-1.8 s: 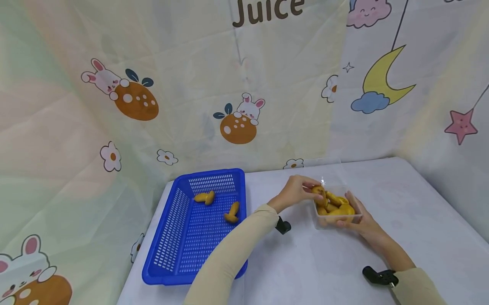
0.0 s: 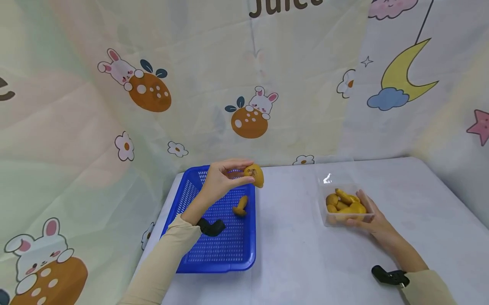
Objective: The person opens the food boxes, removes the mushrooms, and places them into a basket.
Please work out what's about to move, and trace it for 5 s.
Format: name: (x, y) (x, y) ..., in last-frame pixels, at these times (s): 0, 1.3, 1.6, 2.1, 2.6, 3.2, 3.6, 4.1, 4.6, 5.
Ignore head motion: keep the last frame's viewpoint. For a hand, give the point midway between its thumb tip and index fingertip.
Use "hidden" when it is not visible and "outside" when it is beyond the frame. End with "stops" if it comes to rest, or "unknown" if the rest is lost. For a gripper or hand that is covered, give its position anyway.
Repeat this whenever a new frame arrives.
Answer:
brownish-yellow mushroom: (254, 175) (217, 192) (218, 193) (220, 195) (229, 200) stops
left hand: (254, 171) (218, 187) (218, 190) (221, 191) (222, 189) (227, 182) (239, 173) (266, 163) (299, 164) (324, 174)

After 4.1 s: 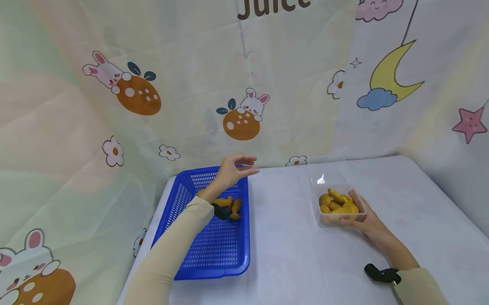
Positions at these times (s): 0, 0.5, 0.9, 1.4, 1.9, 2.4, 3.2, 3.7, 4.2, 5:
thick-stemmed yellow mushroom: (347, 208) (347, 208) (347, 208) (347, 208) (347, 208) (347, 208) (349, 208) (350, 207) (350, 206) (342, 185)
left hand: (258, 165) (291, 166) (316, 175) (337, 192) (345, 202) (348, 208) (347, 211) (350, 212) (352, 209) (344, 184)

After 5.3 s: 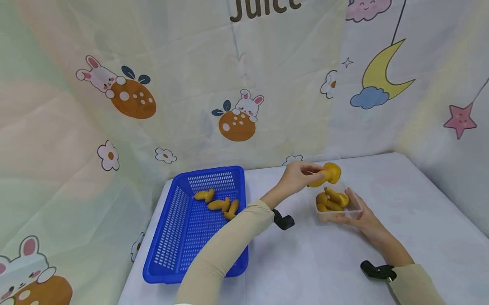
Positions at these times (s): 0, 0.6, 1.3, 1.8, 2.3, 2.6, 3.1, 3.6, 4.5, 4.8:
thick-stemmed yellow mushroom: (326, 175) (289, 168) (239, 174) (220, 188) (218, 205) (220, 211) (224, 219) (224, 224) stops
left hand: (328, 173) (289, 167) (237, 172) (218, 189) (215, 204) (218, 212) (223, 215) (223, 210) (241, 181) (254, 176)

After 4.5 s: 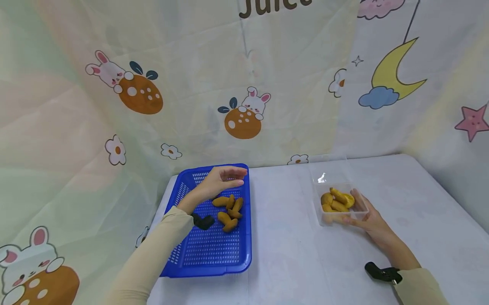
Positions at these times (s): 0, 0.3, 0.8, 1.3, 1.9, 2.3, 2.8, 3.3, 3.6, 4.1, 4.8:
left hand: (246, 179) (260, 174) (288, 171) (312, 174) (325, 181) (332, 184) (335, 186) (337, 187) (338, 189) (339, 191) (344, 195)

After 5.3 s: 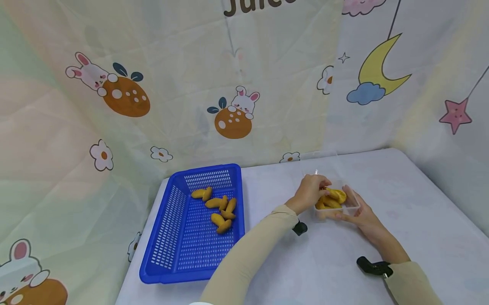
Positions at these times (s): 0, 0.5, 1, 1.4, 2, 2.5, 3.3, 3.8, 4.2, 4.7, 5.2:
long-stemmed yellow mushroom: (335, 195) (336, 195) (336, 195) (336, 195) (339, 186) (341, 182) (304, 177) (263, 175) (247, 179) (233, 191) (225, 204)
left hand: (334, 190) (337, 190) (338, 192) (337, 191) (337, 182) (336, 178) (295, 173) (253, 171) (237, 177) (224, 188) (217, 199)

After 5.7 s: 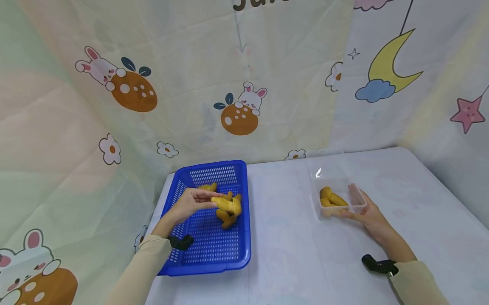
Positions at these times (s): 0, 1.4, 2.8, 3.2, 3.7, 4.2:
long-stemmed yellow mushroom: (228, 204) (224, 233) (222, 234) (222, 234) (222, 234) hidden
left hand: (219, 201) (219, 225) (239, 188) (272, 174) (304, 173) (326, 183)

